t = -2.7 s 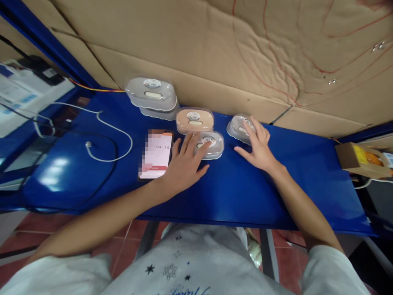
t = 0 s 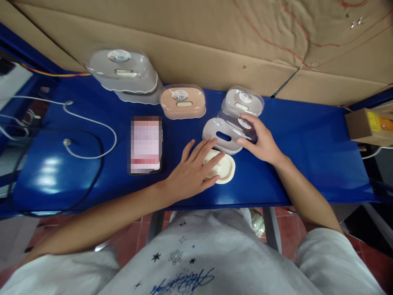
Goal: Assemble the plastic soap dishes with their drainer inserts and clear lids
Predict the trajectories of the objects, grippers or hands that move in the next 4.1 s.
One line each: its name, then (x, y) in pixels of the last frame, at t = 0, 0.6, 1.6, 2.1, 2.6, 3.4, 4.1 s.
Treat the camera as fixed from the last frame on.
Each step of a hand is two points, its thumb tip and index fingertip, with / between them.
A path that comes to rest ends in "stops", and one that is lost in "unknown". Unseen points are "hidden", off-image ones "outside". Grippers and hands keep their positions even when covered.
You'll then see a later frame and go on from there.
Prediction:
clear lid with sticker: (238, 129) (236, 125) (239, 126) (239, 126) (239, 126) (238, 126) (219, 141)
grey drainer insert: (223, 136) (226, 152) (225, 157) (217, 156) (216, 153) (224, 149) (218, 143)
cream soap dish base: (220, 167) (221, 186) (221, 174) (217, 160) (216, 158) (225, 153) (217, 145)
left hand: (217, 174)/(223, 157) (220, 193)/(223, 177) (216, 181)/(234, 166) (214, 175)/(222, 145) (215, 175)/(219, 144) (214, 168)/(209, 134) (199, 141)/(202, 132)
right hand: (236, 142)/(238, 117) (238, 138)/(238, 117) (227, 174)/(220, 161) (223, 175)/(212, 169) (222, 171)/(209, 167) (238, 140)/(236, 121) (228, 162)/(223, 135)

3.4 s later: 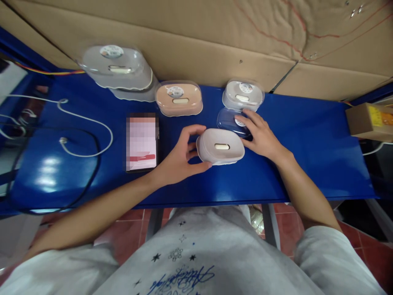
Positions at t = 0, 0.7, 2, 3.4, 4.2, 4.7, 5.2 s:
clear lid with sticker: (235, 122) (215, 137) (212, 141) (213, 142) (237, 99) (197, 95) (197, 93)
grey drainer insert: (221, 146) (214, 140) (212, 145) (213, 147) (235, 104) (197, 98) (197, 97)
cream soap dish base: (220, 149) (214, 142) (212, 146) (213, 150) (234, 109) (197, 101) (198, 98)
clear lid with sticker: (179, 97) (179, 97) (179, 97) (179, 97) (199, 134) (207, 144) (213, 151)
peach drainer insert: (179, 99) (179, 99) (179, 99) (179, 99) (200, 136) (208, 145) (213, 152)
cream soap dish base: (180, 101) (180, 101) (180, 101) (180, 101) (201, 140) (208, 149) (213, 155)
left hand: (210, 165)/(205, 131) (195, 137)/(199, 129) (200, 133)/(198, 130) (193, 125)/(203, 135) (206, 150)/(208, 137) (207, 163)/(210, 136) (210, 171)/(213, 134)
right hand: (235, 137)/(234, 117) (225, 159)/(220, 132) (222, 165)/(216, 132) (226, 156)/(221, 136) (238, 121)/(247, 94) (220, 106)/(198, 92) (222, 130)/(210, 109)

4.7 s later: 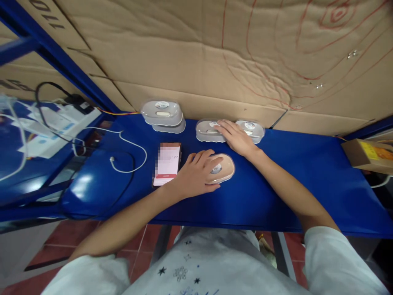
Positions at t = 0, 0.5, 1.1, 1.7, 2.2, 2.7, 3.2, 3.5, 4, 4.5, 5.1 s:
clear lid with sticker: (219, 167) (223, 173) (227, 174) (240, 159) (236, 160) (248, 150) (245, 152) stops
peach drainer insert: (219, 169) (223, 175) (227, 176) (239, 163) (235, 163) (236, 174) stops
cream soap dish base: (219, 172) (223, 177) (227, 178) (228, 183) (230, 190) (231, 195) (230, 196) (229, 199) (231, 190) (232, 177) (206, 147)
left hand: (217, 184)/(221, 161) (219, 192)/(224, 160) (224, 200)/(223, 151) (220, 202)/(226, 159) (220, 206)/(233, 186) (220, 206)/(233, 193) (220, 209)/(230, 191) (218, 212)/(228, 197) (224, 210)/(234, 191) (222, 198)/(222, 152) (192, 142)/(200, 135)
right hand: (229, 138)/(213, 128) (231, 157)/(222, 141) (232, 193)/(228, 167) (241, 177)/(241, 153) (238, 176)/(237, 153) (249, 164)/(251, 144) (250, 162)/(247, 148) (240, 177)/(233, 168) (240, 213)/(233, 173) (236, 208)/(241, 170) (232, 186)/(228, 178)

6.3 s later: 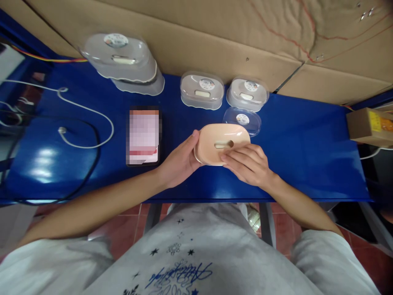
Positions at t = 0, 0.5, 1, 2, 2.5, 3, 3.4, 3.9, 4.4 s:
clear lid with sticker: (243, 120) (243, 120) (243, 120) (241, 123) (215, 140) stops
peach drainer insert: (223, 144) (225, 144) (219, 144) (211, 144) (213, 142) stops
cream soap dish base: (219, 146) (218, 145) (218, 146) (211, 145) (212, 144) (215, 145) (213, 142) (214, 142) (215, 144)
left hand: (201, 129)/(218, 134) (202, 127)/(219, 131) (205, 133)/(215, 131) (199, 131)/(211, 131) (203, 125)/(219, 129) (207, 130)/(216, 130) (209, 129)/(213, 130) (208, 130)/(214, 128) (209, 133)/(217, 132)
right hand: (227, 163)/(218, 160) (224, 164)/(215, 161) (223, 163)/(211, 160) (238, 136)/(242, 117) (221, 160)/(220, 137) (222, 163)/(220, 140) (223, 162)/(218, 142) stops

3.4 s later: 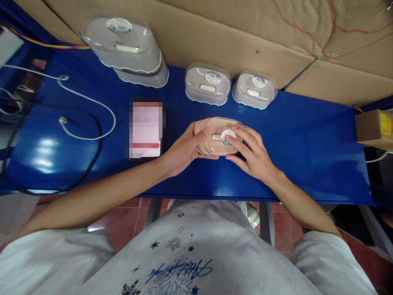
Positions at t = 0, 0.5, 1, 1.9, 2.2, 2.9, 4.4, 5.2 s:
clear lid with sticker: (255, 88) (255, 88) (255, 88) (255, 88) (255, 88) (255, 88) (254, 101) (229, 134)
grey drainer insert: (254, 92) (254, 92) (254, 92) (254, 92) (254, 92) (254, 92) (252, 104) (226, 139)
cream soap dish base: (253, 93) (253, 93) (253, 93) (253, 93) (253, 93) (253, 93) (251, 107) (226, 142)
clear lid with sticker: (219, 136) (220, 136) (221, 138) (221, 132) (212, 121) (206, 113) (198, 105) (199, 105)
peach drainer insert: (218, 138) (219, 138) (220, 140) (220, 135) (212, 124) (206, 115) (198, 108) (199, 107)
cream soap dish base: (217, 138) (219, 139) (219, 141) (220, 137) (212, 127) (206, 118) (198, 110) (199, 109)
left hand: (215, 125)/(218, 126) (214, 126)/(219, 124) (214, 129)/(222, 128) (214, 129)/(210, 120) (199, 125)/(195, 104) (205, 132)/(214, 122) (207, 133)/(213, 111) (220, 160)/(214, 112)
right hand: (226, 159)/(223, 139) (226, 159)/(222, 141) (224, 162)/(222, 141) (234, 151)/(228, 133) (236, 144)/(236, 119) (255, 120)/(268, 94) (252, 123)/(265, 98) (237, 162)/(237, 128)

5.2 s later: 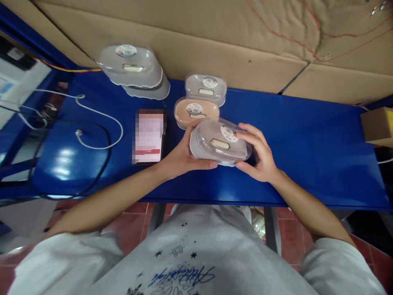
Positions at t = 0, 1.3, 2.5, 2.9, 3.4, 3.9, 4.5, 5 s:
clear lid with sticker: (223, 139) (251, 112) stops
grey drainer insert: (220, 144) (228, 149) (240, 135) (240, 135) (240, 135) (239, 132) (221, 151) (220, 146)
cream soap dish base: (219, 147) (218, 161) (220, 162) (221, 162) (223, 161) (218, 167) (218, 156) (219, 149)
left hand: (217, 165)/(211, 119) (222, 168)/(219, 132) (209, 167)/(219, 145) (215, 161)/(218, 147) (216, 157)/(221, 148) (216, 152)/(220, 153) (206, 132)/(220, 140) (202, 126)/(220, 133)
right hand: (235, 166)/(232, 133) (234, 170)/(226, 141) (220, 178)/(214, 162) (220, 178)/(215, 170) (226, 180)/(220, 165) (238, 148)/(233, 139) (224, 175)/(216, 165) (226, 168)/(216, 157)

